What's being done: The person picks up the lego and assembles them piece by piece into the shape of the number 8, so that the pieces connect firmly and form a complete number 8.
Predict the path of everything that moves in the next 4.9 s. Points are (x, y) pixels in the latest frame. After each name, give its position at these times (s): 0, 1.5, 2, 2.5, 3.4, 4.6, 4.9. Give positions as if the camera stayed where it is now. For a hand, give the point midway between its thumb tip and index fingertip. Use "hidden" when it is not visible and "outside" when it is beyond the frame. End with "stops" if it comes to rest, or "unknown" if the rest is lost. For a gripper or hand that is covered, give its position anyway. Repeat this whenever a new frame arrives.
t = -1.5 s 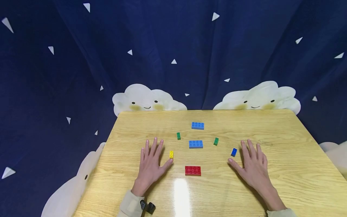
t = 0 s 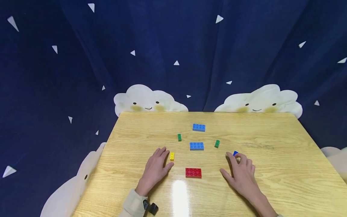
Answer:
right hand: (224, 161) (205, 171) (199, 172) stops

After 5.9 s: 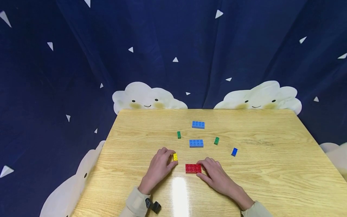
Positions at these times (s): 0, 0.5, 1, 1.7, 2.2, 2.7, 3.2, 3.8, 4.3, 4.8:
small yellow lego brick: (175, 157) (177, 158) (180, 159) (184, 160) (185, 162) (186, 163) stops
left hand: (178, 158) (180, 159) (182, 160) (187, 161) (188, 163) (189, 164) stops

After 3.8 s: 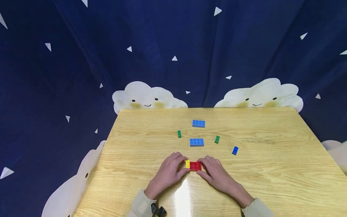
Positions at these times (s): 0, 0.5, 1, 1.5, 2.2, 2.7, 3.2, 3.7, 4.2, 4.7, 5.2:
right hand: (198, 167) (198, 167) (197, 167) (197, 167) (199, 166) (207, 161) (213, 157) (218, 154) (223, 152) (227, 151) (230, 151)

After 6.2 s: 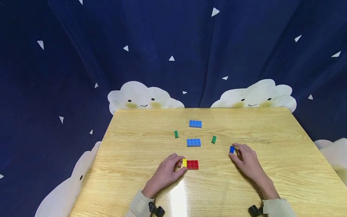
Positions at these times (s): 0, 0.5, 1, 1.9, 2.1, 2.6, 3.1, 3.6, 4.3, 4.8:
small dark blue lego brick: (232, 149) (232, 150) (231, 150) (229, 151) (228, 151) (227, 151) (224, 152) (223, 153) (217, 155) (213, 155)
right hand: (232, 150) (232, 150) (232, 151) (229, 151) (229, 152) (227, 152) (225, 153) (224, 153) (218, 155) (214, 155)

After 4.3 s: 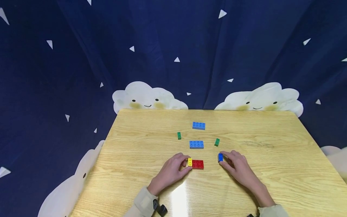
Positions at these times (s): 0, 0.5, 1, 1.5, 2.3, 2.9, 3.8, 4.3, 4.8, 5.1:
small dark blue lego brick: (221, 157) (217, 158) (213, 159) (209, 159) (204, 161) stops
right hand: (221, 157) (217, 157) (214, 158) (210, 159) (205, 161) stops

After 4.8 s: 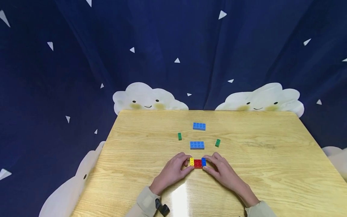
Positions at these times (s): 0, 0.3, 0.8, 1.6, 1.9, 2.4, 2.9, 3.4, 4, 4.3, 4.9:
left hand: (194, 163) (195, 162) (191, 153) (191, 147) (192, 145) (194, 145) (195, 145) (195, 146) (193, 145) (193, 144) (193, 148)

